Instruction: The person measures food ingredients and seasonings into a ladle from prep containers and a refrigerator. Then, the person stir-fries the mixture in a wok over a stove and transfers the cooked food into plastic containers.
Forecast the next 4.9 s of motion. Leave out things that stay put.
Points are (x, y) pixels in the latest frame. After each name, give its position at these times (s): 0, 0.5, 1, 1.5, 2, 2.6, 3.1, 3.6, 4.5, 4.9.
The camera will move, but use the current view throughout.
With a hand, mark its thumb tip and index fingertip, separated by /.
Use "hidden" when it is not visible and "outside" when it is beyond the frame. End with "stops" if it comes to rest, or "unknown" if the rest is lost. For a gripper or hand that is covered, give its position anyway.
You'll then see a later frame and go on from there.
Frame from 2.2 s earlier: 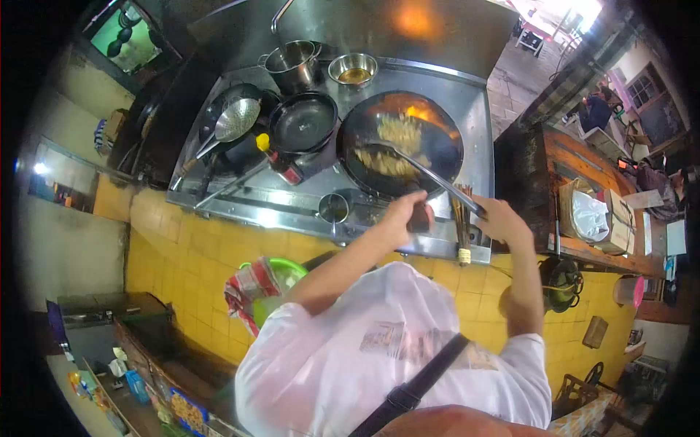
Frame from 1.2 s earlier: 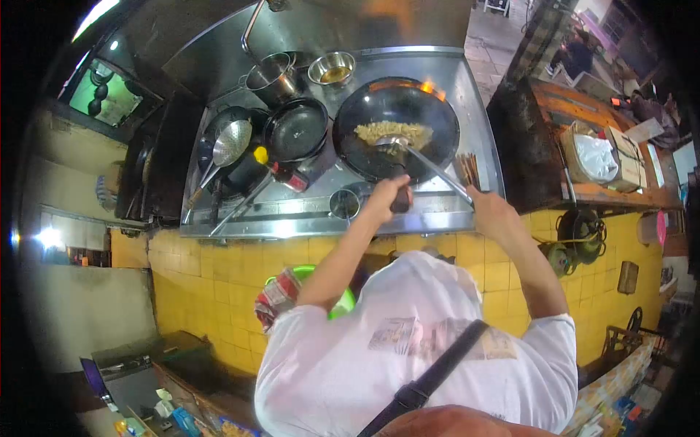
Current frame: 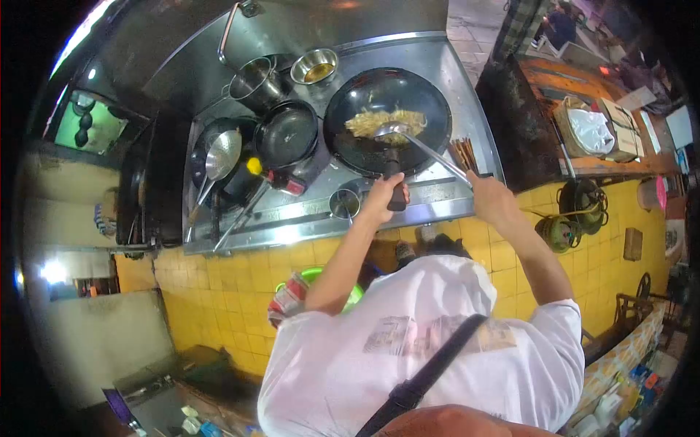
black wok with handle: (387, 120) (384, 115) (381, 104) (369, 124) stops
long steel ladle: (421, 147) (416, 110) (431, 112) (430, 150) (396, 407) (543, 436) (542, 435) outside outside outside
metal tablespoon: hidden hidden hidden hidden hidden hidden hidden (523, 435) outside outside
left hand: (407, 180)/(406, 190) (411, 172)/(409, 174) (409, 205)/(401, 203) (419, 288)/(415, 285) (451, 377)/(448, 367) (547, 412)/(548, 411) (565, 405)/(564, 407) (579, 411)/(577, 412) (572, 419)/(570, 418) (564, 422)/(560, 420)
right hand: (479, 188)/(469, 174) (468, 170)/(463, 147) (460, 168)/(460, 151) (447, 178)/(448, 183) (480, 376)/(462, 376) (514, 406)/(513, 405) (518, 423)/(514, 423) outside outside outside

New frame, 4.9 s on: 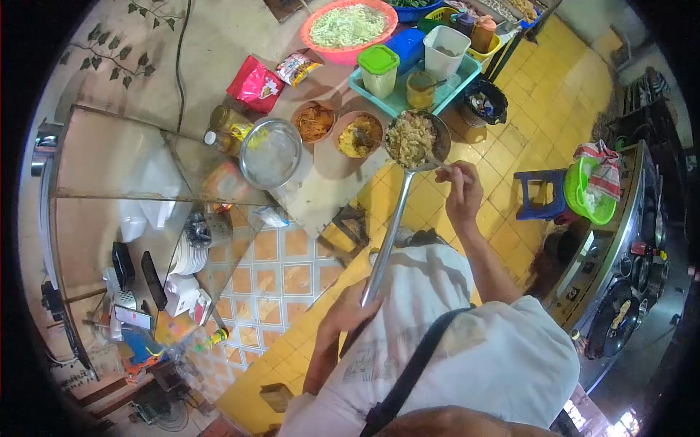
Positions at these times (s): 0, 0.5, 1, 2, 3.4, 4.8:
long steel ladle: (401, 199) (404, 193) (383, 181) (351, 190) (387, 89) (403, 64)
metal tablespoon: (436, 163) (473, 140) (527, 233) (406, 145) hidden hidden
small seasoning spoon: (432, 85) (432, 85) (432, 85) (432, 85) (433, 77) (435, 69)
left hand: (381, 299)/(376, 289) (377, 301)/(377, 295) (380, 290)/(373, 282) (387, 285)/(379, 287) (437, 163)/(428, 165) (443, 129)/(430, 134)
right hand: (453, 167)/(449, 165) (509, 139)/(502, 139) (599, 138)/(579, 147) (412, 137)/(411, 138) (432, 72)/(436, 66) (444, 75)/(438, 71)

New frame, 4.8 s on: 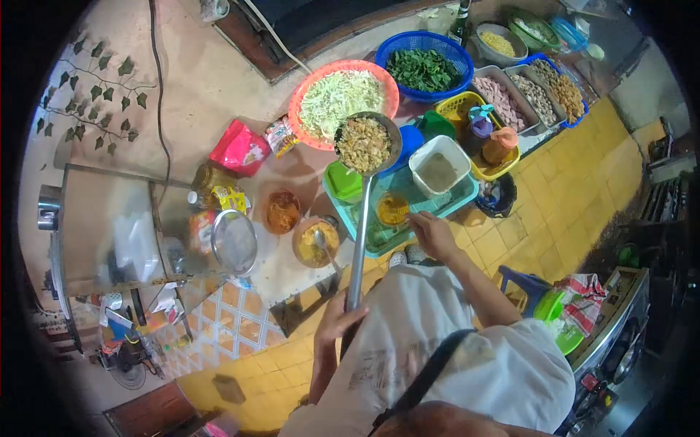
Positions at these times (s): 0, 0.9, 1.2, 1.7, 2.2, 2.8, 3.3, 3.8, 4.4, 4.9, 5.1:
long steel ladle: (364, 205) (375, 198) (512, 207) (571, 416) outside outside outside stops
left hand: (368, 306)/(358, 299) (366, 303)/(357, 299) (467, 289)/(460, 282) (544, 395)/(545, 392) (545, 389)/(544, 384) (543, 411)/(542, 406) (552, 412)/(552, 406) stops
right hand: (411, 223)/(408, 214) (426, 231)/(434, 209) (430, 319)/(432, 305) (532, 417)/(537, 414) outside outside outside outside outside stops

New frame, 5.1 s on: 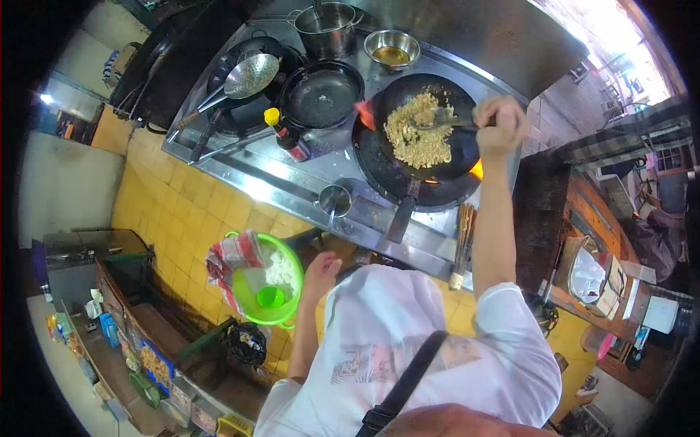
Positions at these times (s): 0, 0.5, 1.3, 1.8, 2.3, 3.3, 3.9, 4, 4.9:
black wok with handle: (424, 128) (424, 128) (424, 128) (424, 128) (424, 128) (427, 127) (423, 147) (424, 168) (428, 155)
long steel ladle: (457, 120) (463, 136) (458, 139) (466, 127) (462, 133) (438, 160) (451, 197) (455, 202) (445, 215)
left hand: (339, 258)/(334, 251) (345, 258)/(340, 251) (350, 256)/(345, 250) (350, 252)/(345, 245) (345, 254)/(339, 246) (402, 233)/(398, 229) (440, 224)/(436, 229) (448, 234)/(440, 239) (414, 237)/(410, 245)
right hand: (496, 97)/(485, 112) (503, 95)/(492, 112) (523, 119)/(505, 133) (492, 117)/(487, 126) (498, 113)/(488, 123) (442, 201)/(434, 201) (490, 262)/(486, 234) (501, 270)/(498, 243) (466, 293)/(471, 263)

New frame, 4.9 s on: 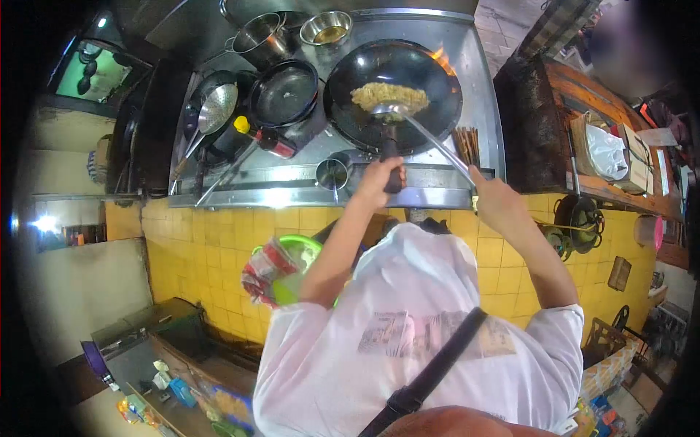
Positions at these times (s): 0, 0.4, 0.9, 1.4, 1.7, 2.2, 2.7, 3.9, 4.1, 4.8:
black wok with handle: (393, 96) (391, 93) (387, 91) (380, 72) (375, 72) (376, 75) (375, 73) (388, 91) (394, 90) (396, 90)
long steel ladle: (424, 133) (427, 130) (439, 103) (430, 89) (434, 87) (420, 80) (402, 88) (415, 119) (427, 117) (429, 120)
left hand: (406, 167)/(407, 177) (405, 165)/(406, 175) (420, 200)/(418, 202) (404, 158)/(397, 156) (405, 157)/(401, 154) (405, 156)/(400, 156) (406, 154)/(399, 153) (440, 193)/(438, 202) (415, 165)/(414, 177) (412, 163)/(413, 173)
right hand: (482, 200)/(473, 168) (481, 191)/(475, 169) (498, 166)/(492, 141) (462, 124)/(464, 120) (474, 110)/(480, 112) (466, 138)/(466, 125) (434, 135)/(439, 125) (491, 175)/(477, 149) (488, 180)/(477, 154) (484, 180)/(474, 155)

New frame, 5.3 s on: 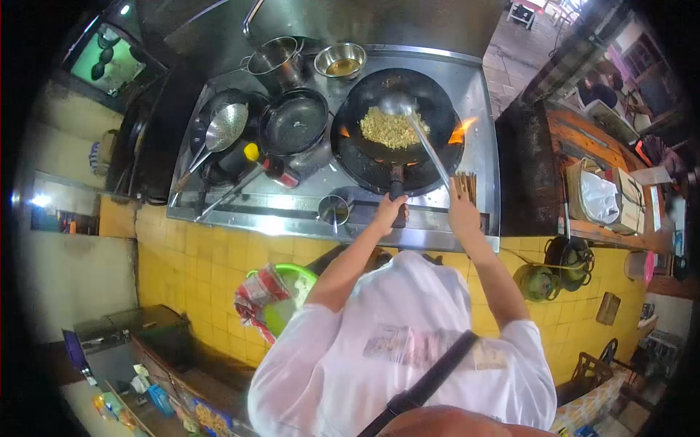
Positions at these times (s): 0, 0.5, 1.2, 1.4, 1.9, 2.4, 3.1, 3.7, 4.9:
black wok with handle: (396, 118) (396, 117) (394, 144) (396, 136) (395, 144) (392, 114) (395, 154) (396, 148) (420, 142)
long steel ladle: (422, 138) (412, 148) (425, 161) (425, 165) (439, 145) (416, 140) (421, 166) (422, 187) (444, 197)
left hand: (407, 194)/(402, 195) (403, 195)/(399, 196) (419, 196)/(417, 205) (414, 216)/(412, 221) (423, 240)/(421, 249) (405, 194)/(400, 195) (430, 238)/(431, 245) (407, 214)/(404, 224) (401, 202)/(397, 209)
right hand: (456, 197)/(452, 174) (441, 200)/(440, 188) (490, 208)/(476, 180) (486, 221)/(476, 191) (500, 214)/(495, 188) (451, 193)/(449, 174) (476, 229)/(470, 205) (464, 242)/(462, 220) (449, 238)/(439, 232)

